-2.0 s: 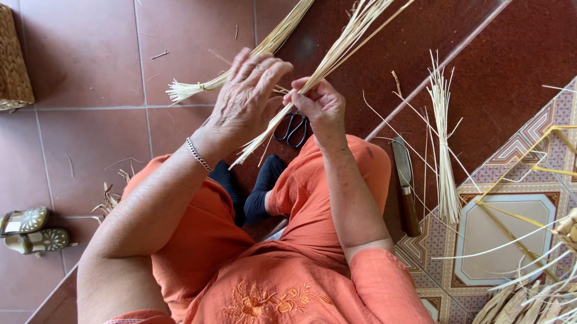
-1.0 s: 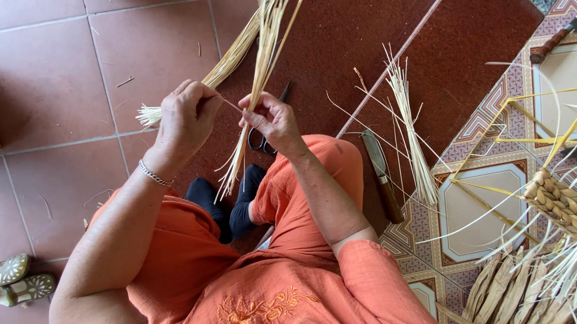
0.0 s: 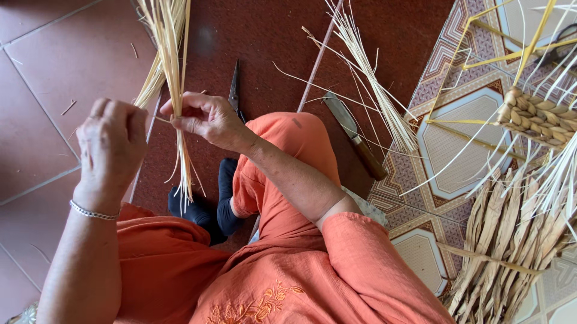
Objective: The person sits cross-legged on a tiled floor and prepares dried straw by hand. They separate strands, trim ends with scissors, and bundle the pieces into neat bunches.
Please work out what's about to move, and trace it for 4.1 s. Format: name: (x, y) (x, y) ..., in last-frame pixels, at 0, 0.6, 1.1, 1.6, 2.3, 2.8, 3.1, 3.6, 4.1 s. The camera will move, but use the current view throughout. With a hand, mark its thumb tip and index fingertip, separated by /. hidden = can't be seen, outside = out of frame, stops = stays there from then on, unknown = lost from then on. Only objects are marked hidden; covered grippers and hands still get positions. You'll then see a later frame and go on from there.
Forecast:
thin pale straw bundle: (173, 79) (187, 77) (179, 75) (190, 73) (205, 63) (462, 72) (445, 77) (442, 69) (442, 69)
left hand: (143, 108)/(137, 119) (161, 104)/(155, 110) (161, 96)/(160, 100) (200, 124)/(194, 125) (181, 120)/(180, 94) (219, 136)/(218, 121) (225, 137)/(224, 123) (228, 138)/(229, 127) (227, 148)/(228, 136)
right hand: (175, 122)/(168, 112) (193, 107)/(182, 98) (192, 104)/(180, 100) (199, 94)/(188, 87) (246, 118)/(237, 108) (446, 98)/(464, 83) (435, 105)/(447, 95) (378, 116)/(408, 72) (372, 154)/(396, 103)

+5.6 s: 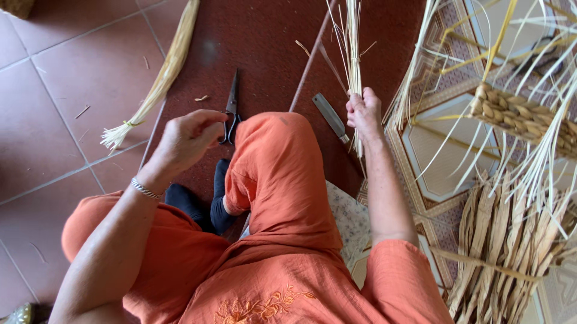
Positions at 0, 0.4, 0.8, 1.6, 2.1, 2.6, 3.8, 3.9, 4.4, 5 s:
thicker pale straw bundle: (354, 67) (212, 32) (151, 46) (77, 66) (65, 74) (74, 69) (103, 54) (102, 55) (113, 42) (191, 52)
left hand: (221, 126)/(224, 117) (226, 83)/(237, 70) (98, 57)/(126, 41) (37, 63)/(60, 53) outside/(19, 57) (21, 66)/(48, 53) (91, 75)/(120, 66) (89, 73)/(117, 65) (112, 83)/(142, 87) (151, 104)/(178, 119)
right hand: (352, 92)/(350, 94) (232, 84)/(230, 81) (157, 94)/(158, 98) (232, 100)/(196, 110) (204, 136)/(204, 135) (192, 132)/(212, 114) (193, 106)/(197, 115) (206, 109)/(207, 117) (209, 108)/(213, 110) (206, 64)/(213, 72)

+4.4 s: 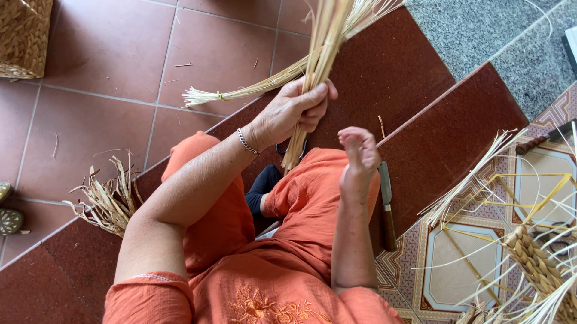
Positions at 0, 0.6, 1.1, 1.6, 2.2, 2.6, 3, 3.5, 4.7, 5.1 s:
thicker pale straw bundle: (320, 59) (369, 96) (365, 97) (368, 105) (371, 106) (366, 111) (378, 116) (374, 118) stops
left hand: (322, 85)/(331, 98) (339, 113)/(337, 130) (337, 112)/(336, 125) (339, 121)/(335, 135) (338, 120)/(336, 133) (337, 121)/(333, 139) (344, 130)/(341, 141) (336, 125)/(340, 141) (339, 131)/(328, 140) (341, 132)/(332, 146)
right hand: (349, 135)/(345, 137) (390, 112)/(385, 118) (411, 123)/(386, 150) (363, 122)/(383, 116) (372, 130)/(357, 136) (359, 134)/(361, 131) (363, 132)/(367, 132) (364, 136)/(365, 138) (369, 141)/(372, 138) (374, 129)/(372, 132)

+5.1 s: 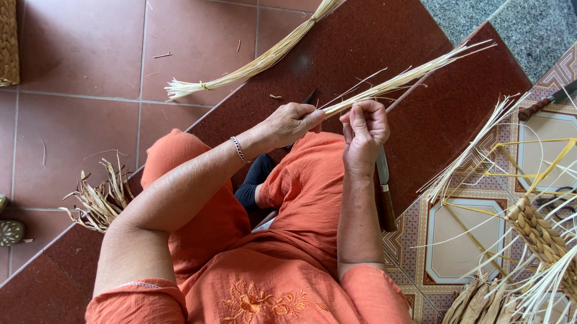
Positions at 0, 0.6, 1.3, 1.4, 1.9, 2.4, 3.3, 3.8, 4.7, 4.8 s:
thicker pale straw bundle: (361, 97) (349, 84) (322, 72) (320, 72) (287, 12) outside outside (285, 10) (289, 15) (289, 14)
black scissors: (296, 129) (296, 129) (296, 129) (296, 129) (300, 89) (290, 64) (280, 54) (286, 68) (299, 79) (296, 84)
left hand: (324, 112)/(317, 128) (318, 98)/(319, 119) (301, 77)/(316, 100) (304, 82)/(314, 98) (277, 28)/(285, 51) outside/(264, 5) (247, 13)/(263, 30) (266, 37)/(271, 47) (257, 31)/(283, 54) (260, 35)/(285, 48)
right hand: (358, 106)/(357, 110) (344, 113)/(345, 108) (388, 119)/(381, 119) (384, 118)/(379, 118) (287, 111)/(302, 102) (277, 95)/(297, 84) (300, 85)/(270, 69) (308, 86)/(271, 78) (291, 76)/(285, 82) (281, 77)/(288, 80)

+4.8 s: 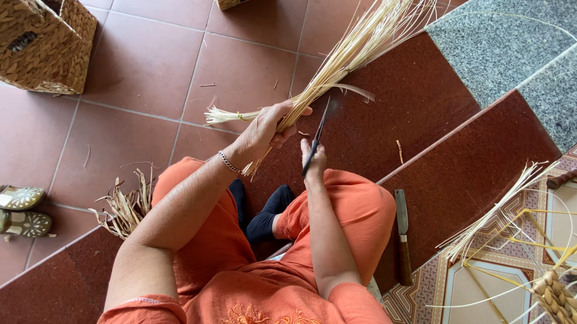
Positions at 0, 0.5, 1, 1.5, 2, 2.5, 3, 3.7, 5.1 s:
thicker pale straw bundle: (317, 86) (318, 82) (319, 80) (333, 92) (295, 77) (333, 93) (335, 93) (322, 146) (351, 111)
single straw strand with curled tip: hidden (328, 95) (326, 103) (334, 117) (356, 132) (367, 126) (342, 126) (332, 125) (315, 145)
left hand: (287, 102)/(309, 113) (298, 111)/(303, 121) (301, 117)/(305, 119) (312, 127)/(313, 128) (296, 101)/(297, 104) (305, 108)/(323, 129) (316, 109)/(319, 116) (315, 147)/(310, 142) (312, 121)/(308, 130)
right hand: (302, 131)/(310, 133) (293, 148)/(318, 141) (291, 148)/(302, 152) (334, 121)/(330, 118) (378, 126)/(378, 125) (362, 125)/(364, 121) (344, 128)/(347, 124) (316, 133)/(321, 130) (317, 141)/(315, 135)

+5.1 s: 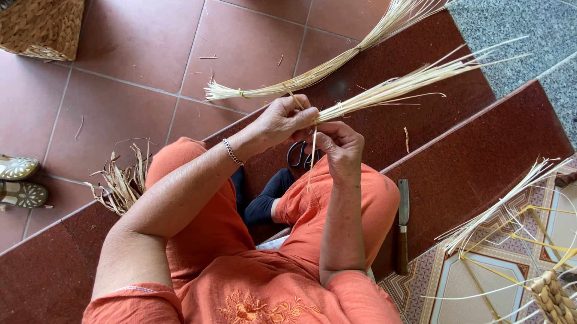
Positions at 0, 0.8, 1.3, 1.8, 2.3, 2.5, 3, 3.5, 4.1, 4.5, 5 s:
thicker pale straw bundle: (356, 102) (368, 110) (348, 91) (337, 88) (302, 87) (306, 90) (307, 93) (305, 94) (277, 120) (297, 151) (343, 139)
single straw strand with curled tip: (315, 137) (314, 114) (329, 122) (324, 120) (366, 121) (365, 116) (323, 112) (304, 125) hidden hidden hidden
left hand: (313, 111)/(308, 120) (322, 128)/(318, 120) (315, 114)/(321, 107) (311, 107)/(319, 109) (298, 96)/(305, 83) (309, 99)/(313, 107) (311, 105)/(316, 111) (300, 119)/(310, 123) (284, 122)/(300, 120) (307, 175)/(319, 173) (330, 179)/(344, 182)
right hand: (317, 133)/(316, 127) (323, 125)/(321, 115) (340, 116)/(327, 110) (335, 126)/(333, 113) (357, 126)/(357, 126) (356, 125)/(357, 119) (312, 119)/(317, 113) (300, 133)/(312, 131) (360, 209)/(334, 174) (352, 208)/(324, 176) (313, 212)/(301, 214)

